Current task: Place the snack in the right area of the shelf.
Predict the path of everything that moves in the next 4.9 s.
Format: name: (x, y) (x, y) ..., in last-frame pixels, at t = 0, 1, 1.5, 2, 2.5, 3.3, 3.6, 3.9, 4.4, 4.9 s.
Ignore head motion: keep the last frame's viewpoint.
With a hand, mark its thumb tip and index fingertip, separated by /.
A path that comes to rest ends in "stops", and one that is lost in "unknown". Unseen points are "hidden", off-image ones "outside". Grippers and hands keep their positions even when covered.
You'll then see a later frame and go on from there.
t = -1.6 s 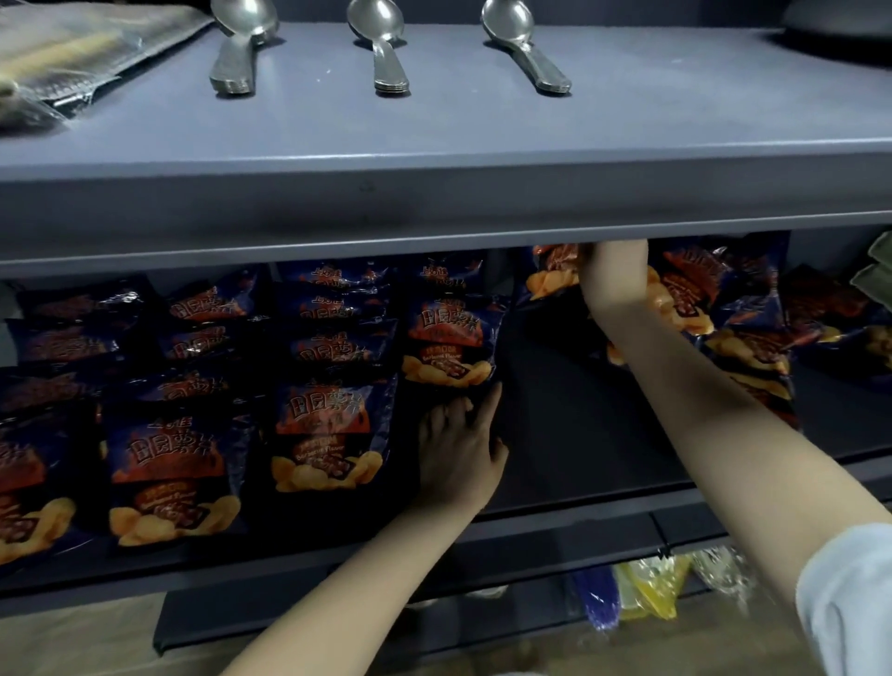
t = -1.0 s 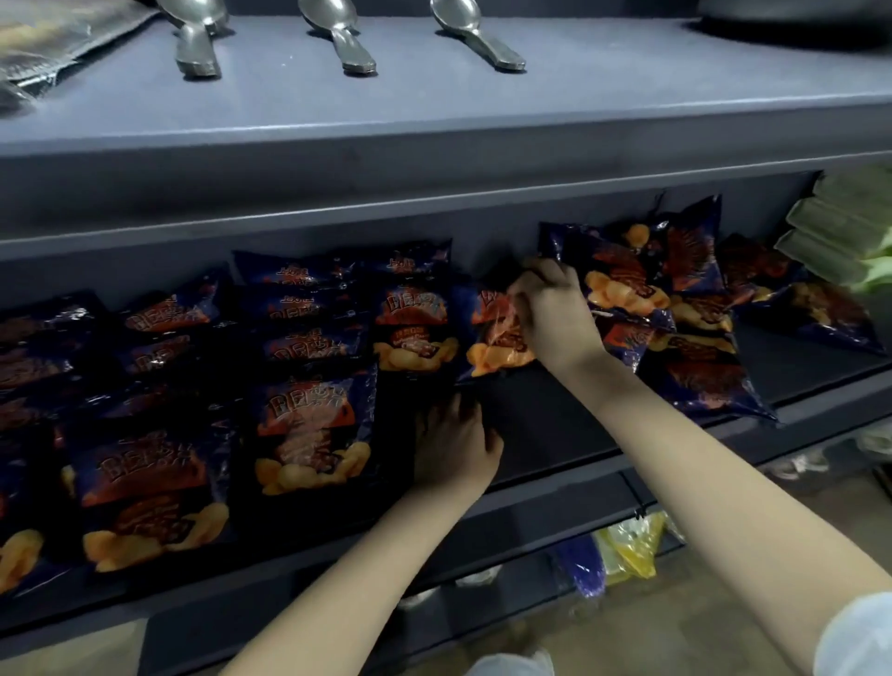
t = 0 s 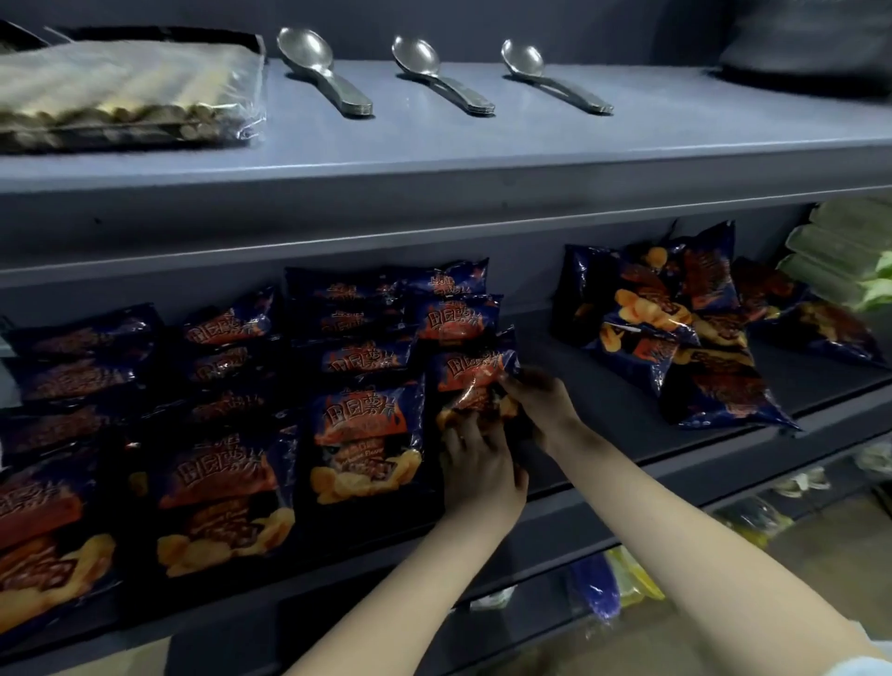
blue chip bag: (471, 386) (487, 347) stops
blue chip bag: (649, 297) (649, 297) (653, 293) (650, 290) (527, 335) (481, 407) stops
blue chip bag: (722, 390) (722, 390) (722, 390) (722, 390) (722, 390) (722, 390) (722, 390) (722, 390) (735, 382) (751, 377)
left hand: (517, 463)/(492, 412) (557, 460)/(545, 424) (653, 352)/(626, 317) (660, 315)/(630, 278) (550, 385)/(502, 330) (495, 450)/(443, 401) (525, 462)/(496, 396) (582, 431)/(574, 370) (715, 412)/(713, 373) (732, 429)/(748, 376)
right hand: (499, 375)/(495, 375) (611, 341)/(602, 314) (712, 323)/(706, 294) (708, 311)/(699, 298) (558, 370)/(572, 304) (512, 431)/(524, 372) (533, 424)/(549, 365) (599, 405)/(598, 363) (761, 406)/(758, 375) (781, 401)/(788, 371)

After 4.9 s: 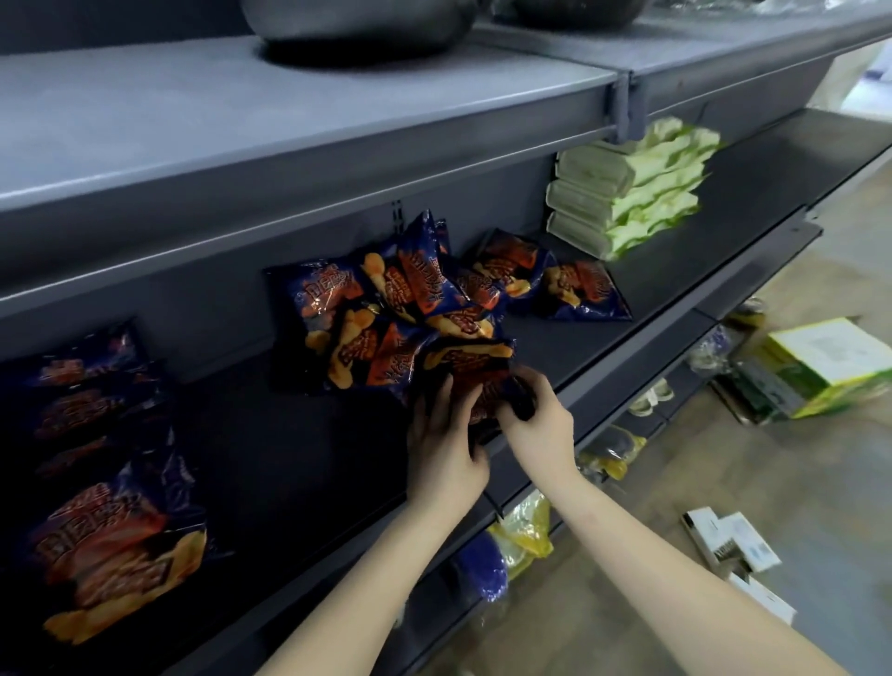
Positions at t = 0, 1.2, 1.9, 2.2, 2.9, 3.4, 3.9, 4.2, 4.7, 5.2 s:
blue chip bag: (478, 382) (276, 552) (269, 360) (217, 348) (199, 357) (186, 385) (183, 371) (184, 367) (128, 377) (128, 377)
blue chip bag: (374, 351) (374, 351) (374, 351) (374, 351) (374, 351) (374, 351) (374, 351) (374, 351) (374, 351) (400, 359)
left hand: (471, 443)/(474, 382) (290, 475)/(295, 471) (372, 500)/(363, 456) (372, 496)/(359, 452) (368, 496)/(358, 454) (366, 501)/(360, 458) (365, 497)/(351, 446) (365, 494)/(349, 447) (364, 456)/(354, 416) (392, 395)/(385, 350)
right hand: (504, 404)/(508, 367) (286, 459)/(280, 421) (305, 329)/(329, 306) (262, 321)/(282, 297) (242, 332)/(259, 325) (283, 379)/(284, 350) (297, 378)/(288, 361) (287, 382)/(277, 376) (313, 347)/(294, 317) (420, 397)/(426, 353)

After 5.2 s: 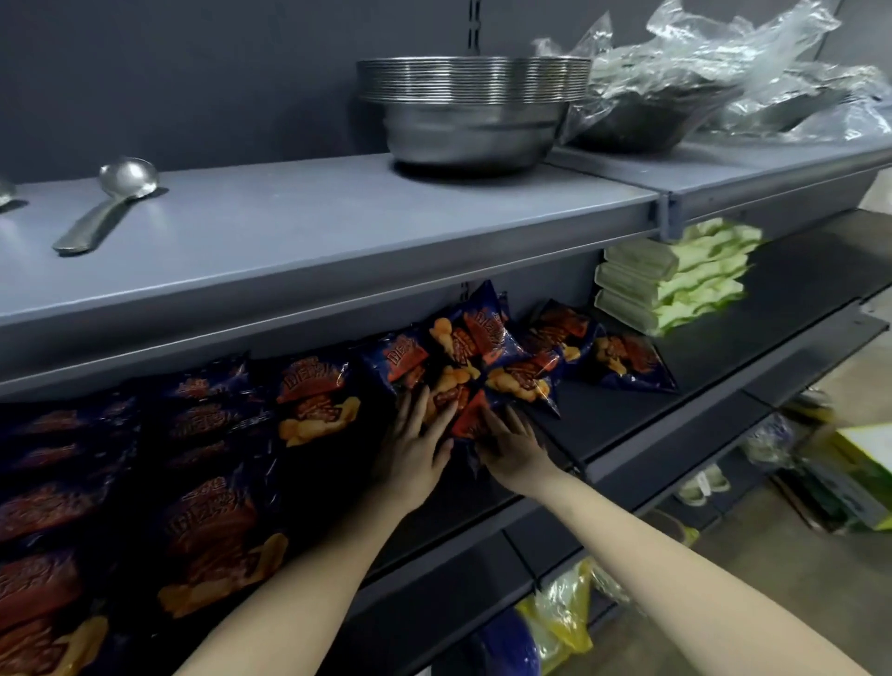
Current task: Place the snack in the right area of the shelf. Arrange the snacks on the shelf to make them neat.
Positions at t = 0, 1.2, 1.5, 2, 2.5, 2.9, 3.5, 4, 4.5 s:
blue chip bag: (463, 404) (432, 433) (369, 425) (317, 424) (313, 429) (309, 430) (321, 408) stops
left hand: (451, 437)/(448, 396) (452, 493)/(420, 436) (402, 498)/(384, 451) (405, 539)/(398, 518) (406, 559)/(398, 538) (407, 559)/(398, 537) (425, 463)/(413, 420) (423, 475)/(397, 423) (420, 467)/(396, 422)
right hand: (475, 442)/(482, 404) (465, 414)/(486, 382) (391, 395)/(389, 361) (317, 386)/(286, 366) (315, 425)/(307, 367) (312, 423)/(308, 372) (402, 390)/(402, 356) (404, 407)/(428, 362) (455, 397)/(449, 398)

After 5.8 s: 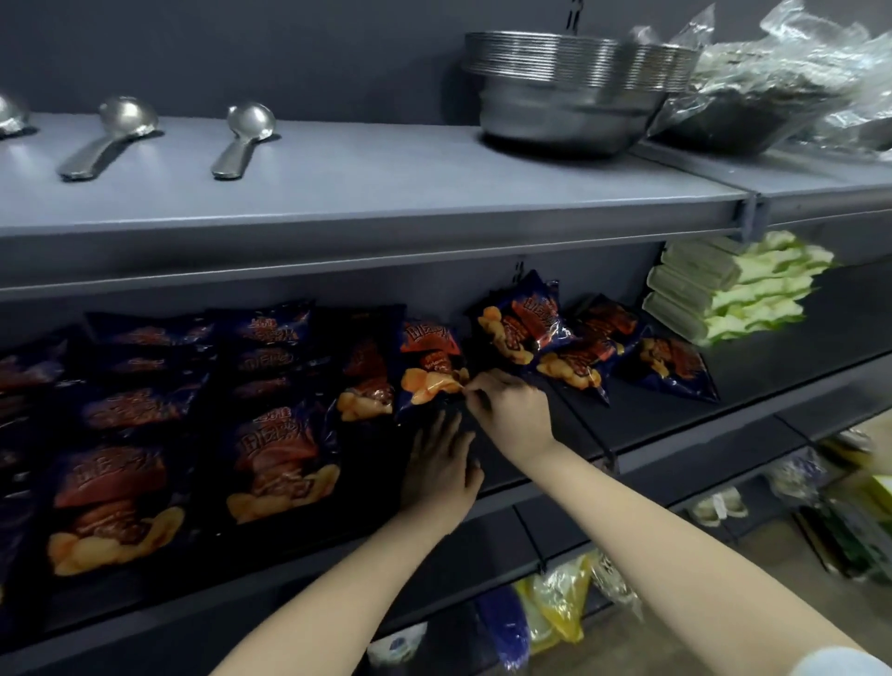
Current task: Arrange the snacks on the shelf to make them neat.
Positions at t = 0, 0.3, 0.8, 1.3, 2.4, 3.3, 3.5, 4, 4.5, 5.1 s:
blue chip bag: (431, 364) (381, 415) (379, 416) (377, 416) (384, 383) stops
blue chip bag: (523, 322) (523, 322) (523, 322) (523, 322) (514, 325) (392, 363) (348, 405) (401, 443) (396, 451) (396, 455)
left hand: (474, 452)/(471, 420) (444, 506)/(454, 496) (433, 546)/(417, 510) (432, 550)/(414, 503) (543, 420)/(514, 395) (536, 450)/(533, 420) (475, 497)/(476, 480) (418, 498)/(398, 450) (422, 489)/(378, 438) (408, 497)/(361, 441)
right hand: (473, 388)/(471, 394) (413, 447)/(411, 415) (382, 455)/(383, 390) (381, 465)/(381, 391) (530, 324)/(541, 300) (412, 336)/(401, 311) (356, 377)/(338, 346) (405, 432)/(380, 399) (394, 424)/(381, 388) (400, 408)/(397, 364)

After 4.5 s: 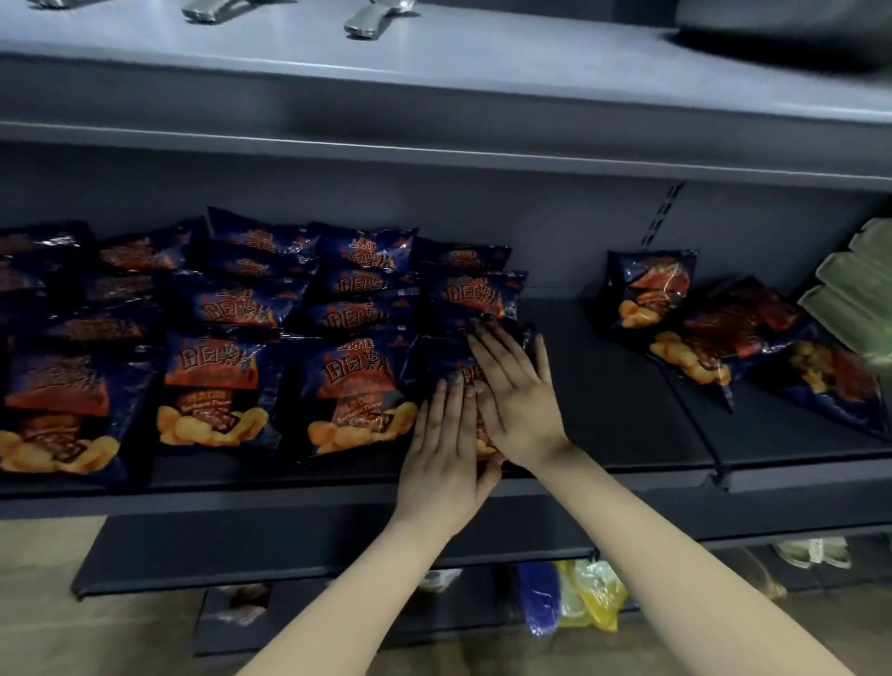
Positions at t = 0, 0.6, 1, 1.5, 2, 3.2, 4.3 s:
blue chip bag: (358, 393) (358, 393) (350, 378) (361, 377) (354, 375) (338, 393) (338, 393)
blue chip bag: (477, 404) (479, 409) (500, 406) stops
blue chip bag: (704, 348) (704, 348) (704, 348) (704, 348) (704, 348) (695, 351) (687, 369)
left hand: (497, 450)/(461, 386) (481, 455)/(444, 385) (410, 460)/(366, 404) (395, 463)/(372, 404) (405, 439)/(378, 370) (708, 400)/(706, 346) (705, 409)/(665, 335)
right hand: (480, 376)/(473, 334) (493, 360)/(497, 312) (376, 421)/(365, 376) (383, 426)/(375, 381) (390, 410)/(392, 351) (756, 338)/(772, 320) (752, 342)/(736, 358)

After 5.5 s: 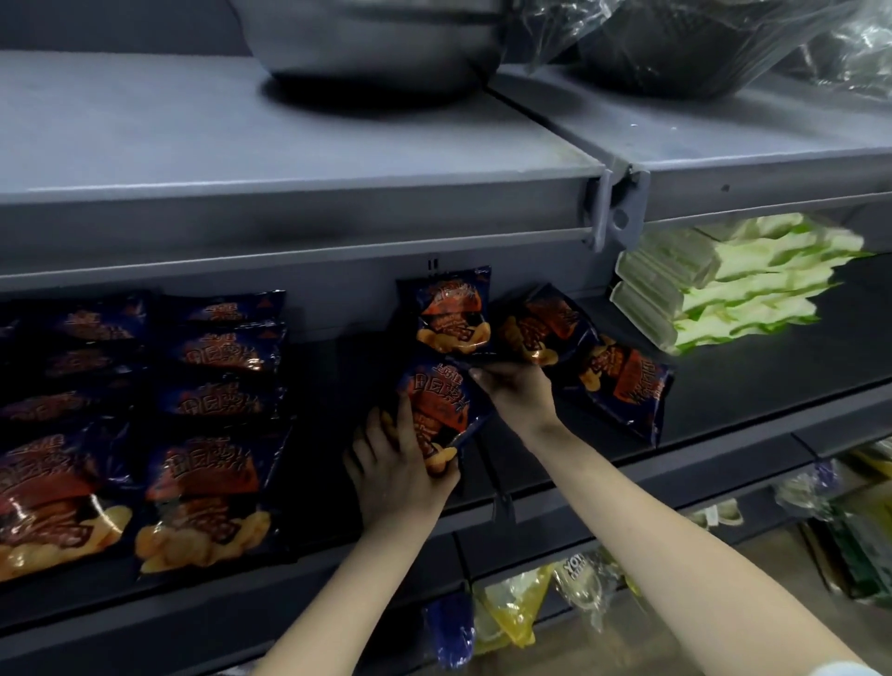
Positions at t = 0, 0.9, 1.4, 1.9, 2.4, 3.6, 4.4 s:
blue chip bag: (439, 410) (370, 356) (340, 322) stops
blue chip bag: (452, 312) (452, 312) (452, 312) (452, 312) (449, 314) (451, 378) (398, 401)
left hand: (459, 457)/(397, 389) (412, 463)/(371, 407) (415, 474)/(390, 442) (411, 469)/(392, 422) (412, 464)/(390, 422) (432, 366)/(411, 349) (375, 391)/(369, 374)
right hand: (476, 368)/(472, 367) (382, 372)/(395, 331) (358, 333)/(373, 312) (372, 316)/(392, 293) (433, 327)/(483, 287) (467, 396)/(503, 347) (430, 404)/(421, 387)

